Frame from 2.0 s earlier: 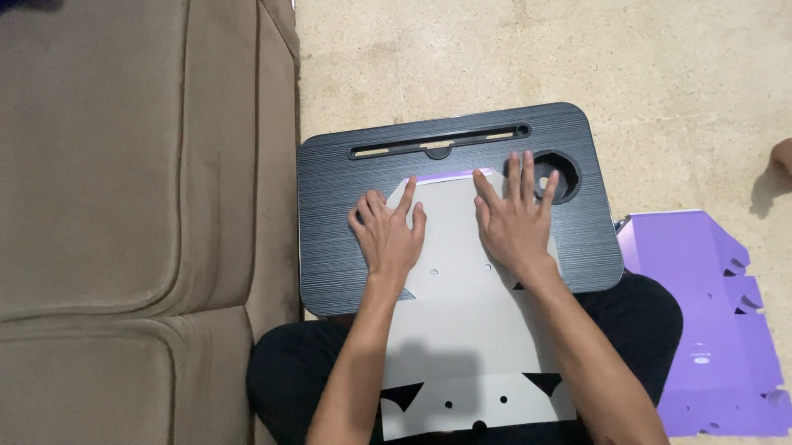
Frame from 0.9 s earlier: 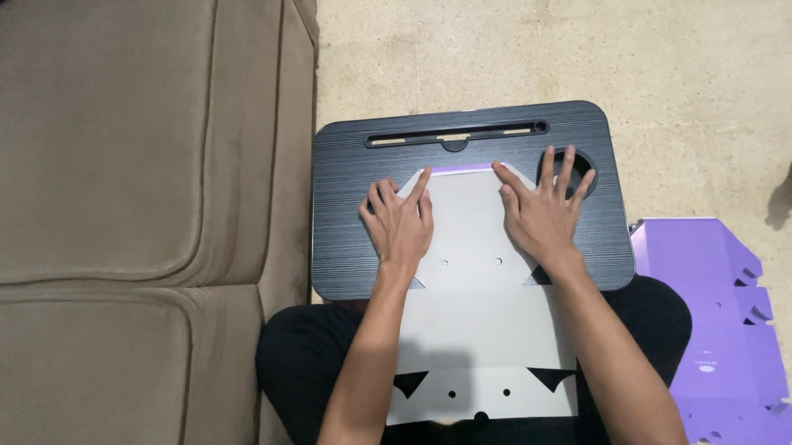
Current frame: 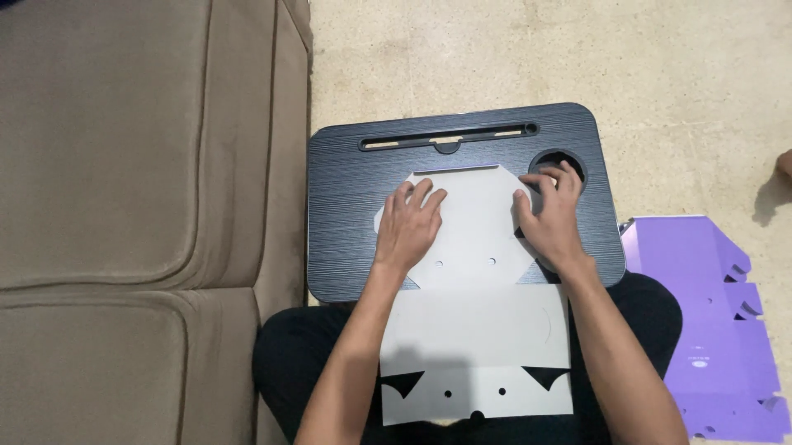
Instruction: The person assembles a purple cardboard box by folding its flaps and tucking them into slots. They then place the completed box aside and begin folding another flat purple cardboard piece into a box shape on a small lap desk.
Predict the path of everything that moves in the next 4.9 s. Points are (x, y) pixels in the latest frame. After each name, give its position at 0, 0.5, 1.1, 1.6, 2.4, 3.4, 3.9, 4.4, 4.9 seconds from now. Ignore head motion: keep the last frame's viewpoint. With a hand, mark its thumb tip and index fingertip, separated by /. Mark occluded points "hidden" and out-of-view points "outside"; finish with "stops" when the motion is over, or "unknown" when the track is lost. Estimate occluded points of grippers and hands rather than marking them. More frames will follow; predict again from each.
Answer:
left hand: (436, 209)/(442, 194) (438, 212)/(440, 191) (445, 207)/(442, 177) (486, 237)/(490, 210) (483, 236)/(491, 214) (465, 213)/(480, 191) stops
right hand: (517, 195)/(522, 181) (514, 200)/(517, 180) (545, 186)/(534, 178) (556, 183)/(524, 193) (552, 186)/(524, 198) (494, 218)/(492, 209) (514, 189)/(509, 183) (491, 163)/(509, 115) (487, 169)/(514, 115)

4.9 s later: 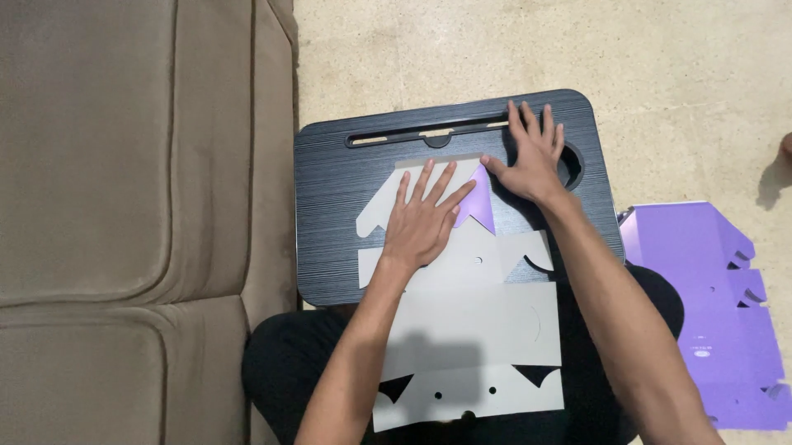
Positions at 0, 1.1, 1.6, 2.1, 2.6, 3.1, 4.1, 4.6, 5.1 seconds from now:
left hand: (458, 209)/(475, 184) (468, 210)/(476, 183) (467, 207)/(476, 183) (461, 202)/(475, 181) (461, 202)/(475, 181) (457, 198)/(460, 167) (459, 200)/(458, 172) (398, 219)/(383, 177) (393, 203)/(384, 163)
right hand: (481, 162)/(507, 105) (484, 232)/(506, 155) (485, 166)/(508, 122) (487, 217)/(506, 151) (491, 241)/(507, 160) (486, 240)/(515, 157) (450, 221)/(475, 182) stops

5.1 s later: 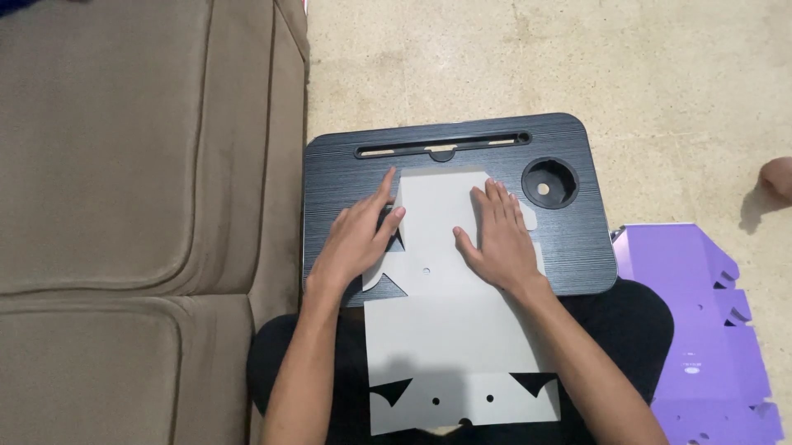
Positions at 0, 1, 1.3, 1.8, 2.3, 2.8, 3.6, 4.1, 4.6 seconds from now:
left hand: (401, 208)/(392, 170) (412, 215)/(409, 182) (398, 202)/(400, 183) (409, 205)/(408, 190) (413, 216)/(408, 190) (417, 228)/(409, 190) (417, 246)/(409, 192) (414, 208)/(410, 191) (416, 221)/(410, 190)
right hand: (454, 229)/(476, 192) (439, 229)/(469, 176) (436, 230)/(466, 180) (436, 229)/(459, 189) stops

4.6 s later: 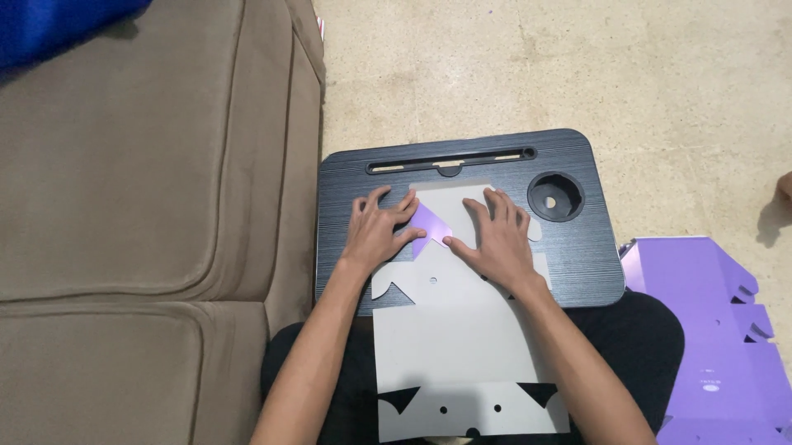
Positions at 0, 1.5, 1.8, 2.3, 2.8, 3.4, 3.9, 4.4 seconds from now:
left hand: (424, 233)/(419, 203) (426, 233)/(420, 203) (427, 245)/(419, 203) (427, 262)/(419, 204) (425, 226)/(419, 204) (428, 261)/(419, 203) (431, 262)/(415, 206) (410, 234)/(408, 220)
right hand: (444, 239)/(467, 203) (445, 238)/(467, 203) (445, 237)/(466, 202) (444, 237)/(467, 203) (445, 237)/(467, 203) (443, 236)/(467, 202) (481, 213)/(481, 189) (496, 215)/(518, 174)

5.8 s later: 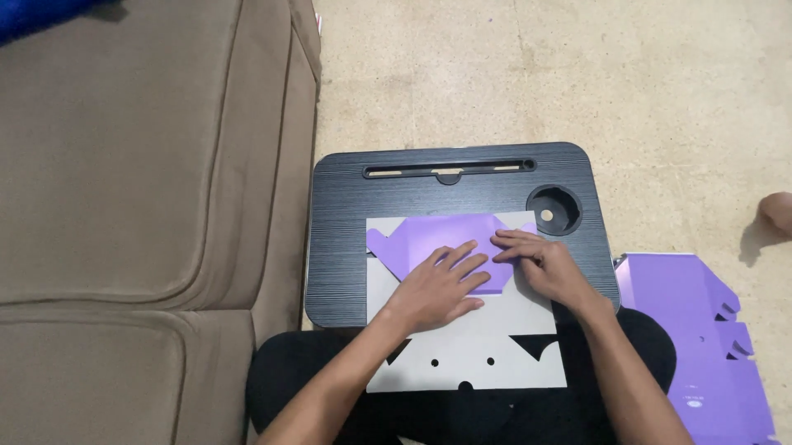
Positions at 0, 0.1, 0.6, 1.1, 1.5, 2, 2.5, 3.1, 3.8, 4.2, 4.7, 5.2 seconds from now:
left hand: (483, 303)/(489, 275) (485, 303)/(488, 274) (479, 287)/(486, 268) (475, 287)/(463, 284) (483, 283)/(465, 286) (481, 283)/(475, 278) (478, 283)/(493, 264) (476, 284)/(495, 262) (477, 285)/(472, 279) (477, 283)/(495, 260) (481, 288)/(471, 285) (478, 285)/(493, 263)
right hand: (523, 256)/(494, 259) (521, 255)/(492, 256) (490, 229)/(467, 220) (395, 218)/(409, 163) (396, 222)/(402, 170) (401, 222)/(409, 167) (440, 221)/(455, 159) (471, 214)/(475, 163) (403, 219)/(417, 162) (470, 220)/(498, 163) (398, 217)/(419, 167) (455, 220)/(490, 164)

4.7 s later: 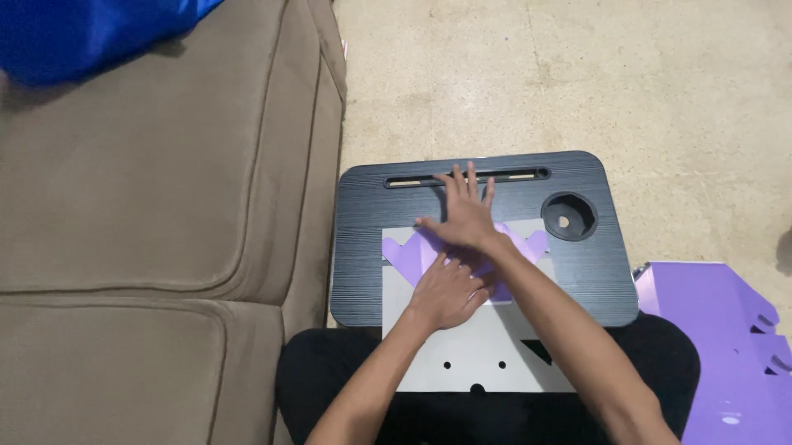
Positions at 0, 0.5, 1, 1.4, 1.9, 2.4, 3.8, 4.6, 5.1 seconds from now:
purple and white cardboard box blank: (473, 307) (472, 307) (471, 305) (461, 302) (465, 274) (467, 278) (475, 279) stops
left hand: (496, 290)/(487, 289) (494, 288)/(509, 267) (501, 301)/(509, 266) (496, 302)/(501, 256) (492, 211)/(507, 186) (505, 279)/(506, 251) (482, 248)/(481, 237) (481, 249)/(490, 224) (464, 238)/(453, 207)
right hand: (418, 224)/(437, 176) (472, 227)/(506, 173) (506, 223)/(526, 182) (514, 278)/(546, 223) (515, 289)/(542, 232) (529, 276)/(554, 226) (507, 245)/(539, 184) (507, 246)/(541, 189) (479, 288)/(481, 274)

